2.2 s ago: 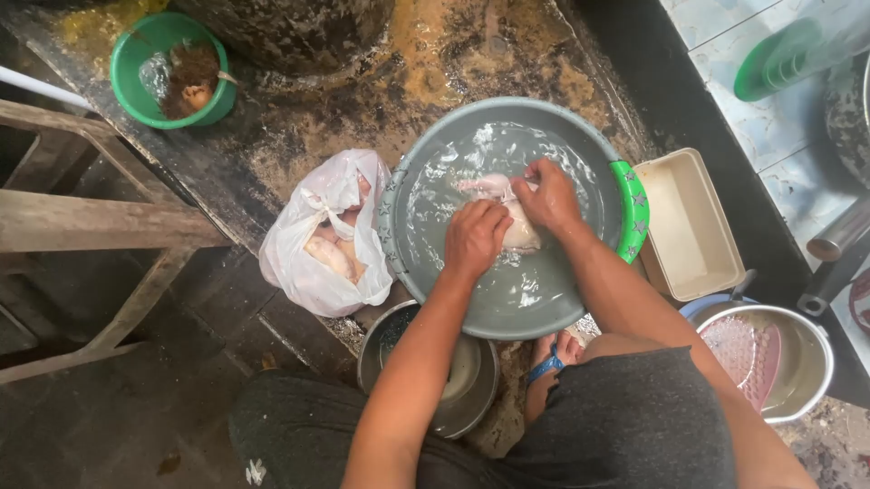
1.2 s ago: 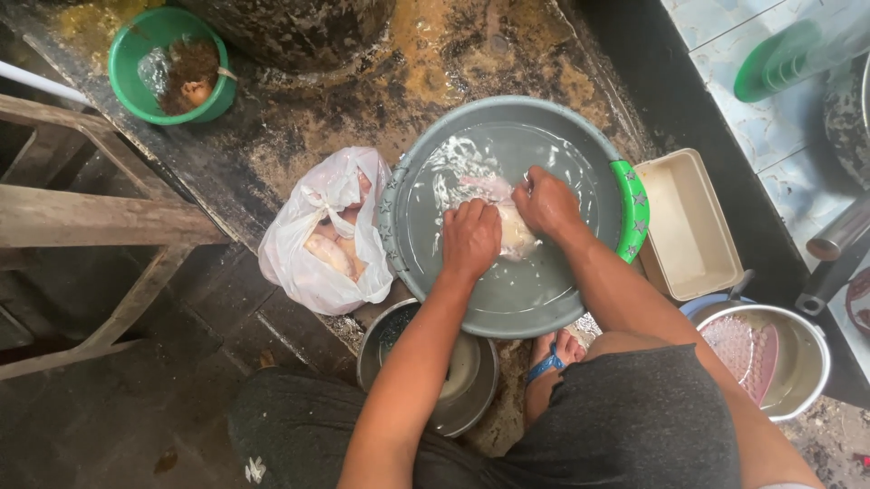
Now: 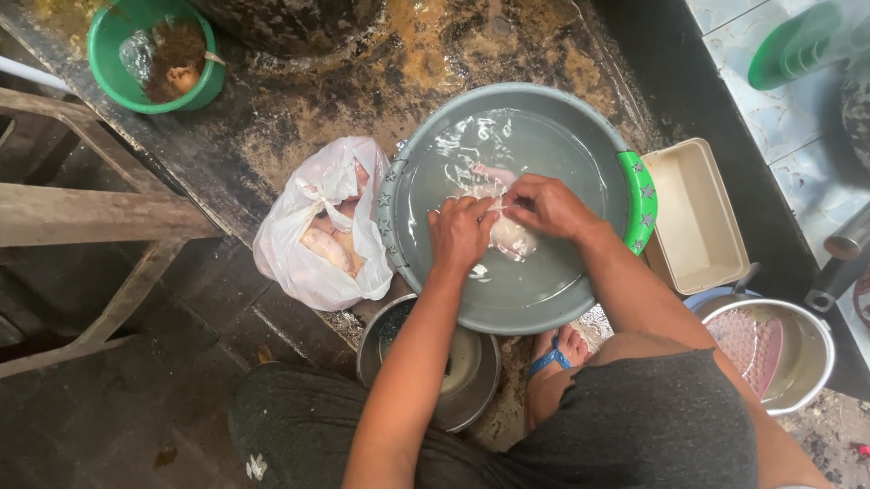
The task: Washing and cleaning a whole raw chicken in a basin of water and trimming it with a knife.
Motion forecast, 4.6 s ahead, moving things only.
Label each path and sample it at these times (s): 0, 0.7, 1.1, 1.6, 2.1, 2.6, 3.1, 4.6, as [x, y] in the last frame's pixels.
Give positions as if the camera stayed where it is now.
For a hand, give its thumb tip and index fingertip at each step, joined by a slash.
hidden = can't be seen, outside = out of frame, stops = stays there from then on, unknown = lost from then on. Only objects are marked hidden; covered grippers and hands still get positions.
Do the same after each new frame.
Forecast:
whole raw chicken: [506, 225] [505, 225] [502, 216] [504, 211] [508, 216] [504, 233] [488, 199] [498, 230]
left hand: [495, 217]/[493, 203] [503, 208]/[503, 203] [467, 194]/[461, 205] [474, 202]/[464, 193] [499, 236]/[492, 212] [480, 227]/[466, 200] [510, 215]/[490, 196] [492, 186]/[476, 186]
right hand: [508, 214]/[511, 205] [504, 209]/[510, 206] [514, 185]/[522, 193] [516, 186]/[521, 186] [508, 188]/[515, 199] [510, 217]/[510, 199] [498, 217]/[512, 200] [487, 201]/[504, 207]

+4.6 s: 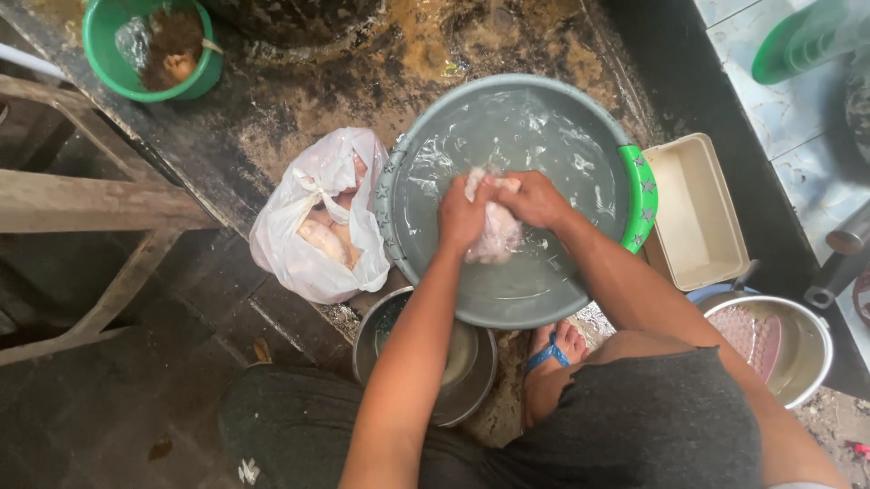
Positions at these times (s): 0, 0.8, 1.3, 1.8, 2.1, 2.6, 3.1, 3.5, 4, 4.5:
whole raw chicken: [495, 224] [502, 232] [511, 231] [509, 230] [504, 242] [519, 184] [498, 167] [508, 190] [470, 179] [497, 156]
left hand: [490, 180]/[473, 180] [477, 183]/[465, 176] [524, 213]/[513, 196] [486, 179]/[477, 200] [492, 198]/[490, 206] [547, 235]/[514, 183] [490, 203]/[497, 182] [506, 195]/[501, 180] [448, 178]/[433, 186] [484, 193]/[470, 170]
right hand: [484, 195]/[501, 201] [516, 180]/[514, 183] [526, 159]/[516, 165] [526, 159]/[516, 166] [483, 187]/[486, 207] [541, 156]/[534, 143] [513, 190]/[513, 162] [504, 184]/[508, 159] [464, 217]/[465, 165] [494, 190]/[481, 164]

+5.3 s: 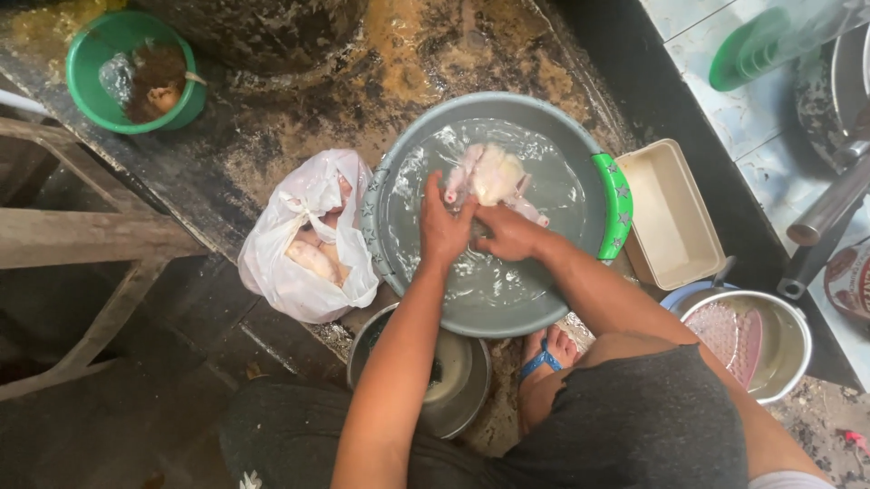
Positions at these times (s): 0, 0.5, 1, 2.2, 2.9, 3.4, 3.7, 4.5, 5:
left hand: [473, 201]/[439, 174] [454, 184]/[452, 151] [477, 200]/[468, 189] [495, 213]/[483, 208] [489, 206]/[482, 200] [490, 210]/[485, 203] stops
right hand: [474, 246]/[464, 215] [487, 213]/[490, 199] [533, 181]/[526, 169] [501, 177]/[498, 182] [493, 201]/[490, 193] [489, 205]/[492, 199] [491, 207]/[498, 201] [499, 199]/[500, 193] [502, 201]/[506, 196]

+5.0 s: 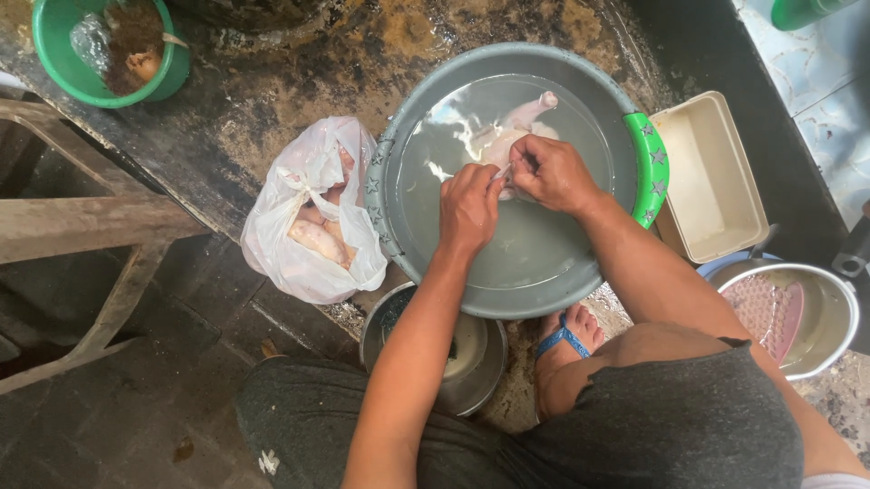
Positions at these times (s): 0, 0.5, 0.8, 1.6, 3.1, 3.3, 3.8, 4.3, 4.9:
left hand: [504, 181]/[499, 173] [493, 180]/[491, 164] [490, 182]/[488, 171] [495, 182]/[498, 177] [495, 183]/[501, 178] [497, 183]/[503, 178] [496, 185]/[500, 178] [494, 189]/[497, 193] [494, 184]/[490, 166]
right hand: [513, 169]/[517, 163] [549, 143]/[558, 150] [520, 167]/[515, 164] [503, 181]/[508, 175] [508, 178]/[514, 172] [507, 180]/[515, 173] [511, 176]/[519, 172] [515, 166]/[515, 168] [506, 171]/[512, 161]

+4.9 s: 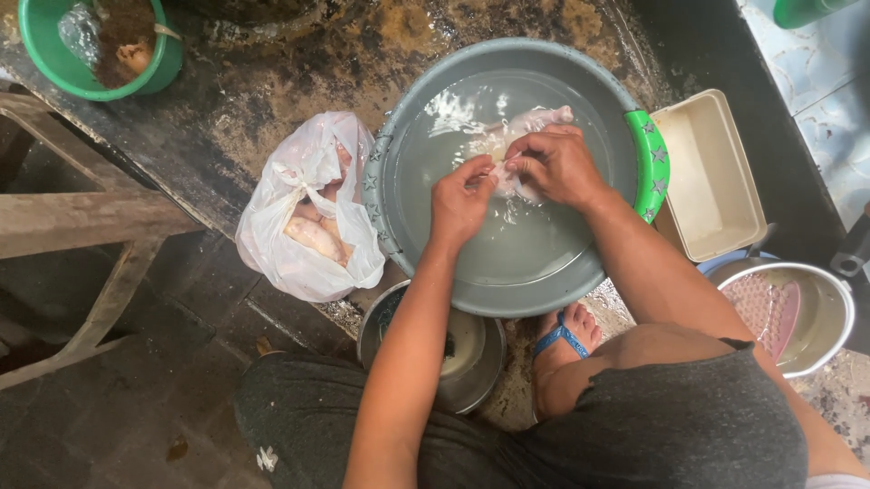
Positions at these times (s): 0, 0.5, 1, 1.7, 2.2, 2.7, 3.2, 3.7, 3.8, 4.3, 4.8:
whole raw chicken: [508, 149] [505, 153] [506, 148] [500, 146] [504, 135] [506, 141] [502, 143] [513, 129] [512, 126] [519, 142] [518, 173]
left hand: [492, 180]/[489, 162] [468, 168]/[471, 176] [501, 178]/[490, 164] [460, 167]/[458, 185] [503, 179]/[497, 170] [477, 168]/[480, 155] [461, 190]/[454, 185] [491, 172]/[493, 148] [499, 176]/[508, 151] [511, 183]/[508, 184] [496, 180]/[497, 161]
right hand: [504, 168]/[511, 158] [503, 171]/[510, 161] [507, 165]/[512, 156] [510, 162]/[512, 155] [514, 156]/[514, 151] [501, 179]/[511, 163] [505, 168]/[517, 153] [527, 128]/[530, 136] [527, 137]/[529, 140] [590, 103]/[562, 128] [614, 111]/[586, 158]

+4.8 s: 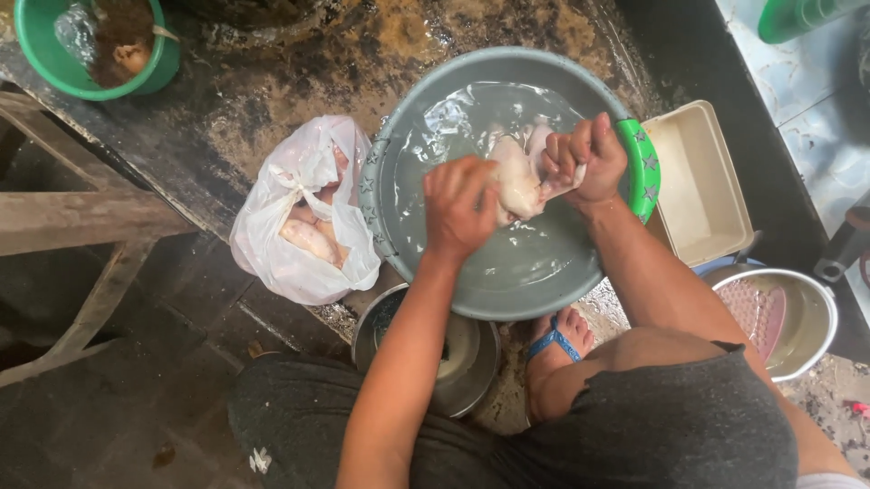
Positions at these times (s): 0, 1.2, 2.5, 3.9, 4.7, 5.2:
whole raw chicken: [518, 175] [516, 196] [475, 192] [484, 196] [501, 204] [500, 204]
left hand: [497, 182]/[498, 164] [464, 154]/[444, 134] [447, 144]/[450, 162] [451, 139]/[455, 160] [468, 147]/[475, 171] [469, 147]/[470, 173]
right hand: [613, 116]/[585, 161] [559, 106]/[543, 156] [477, 181]/[477, 173] [476, 164]/[478, 167] [498, 164]/[494, 159] [491, 172]/[492, 166]

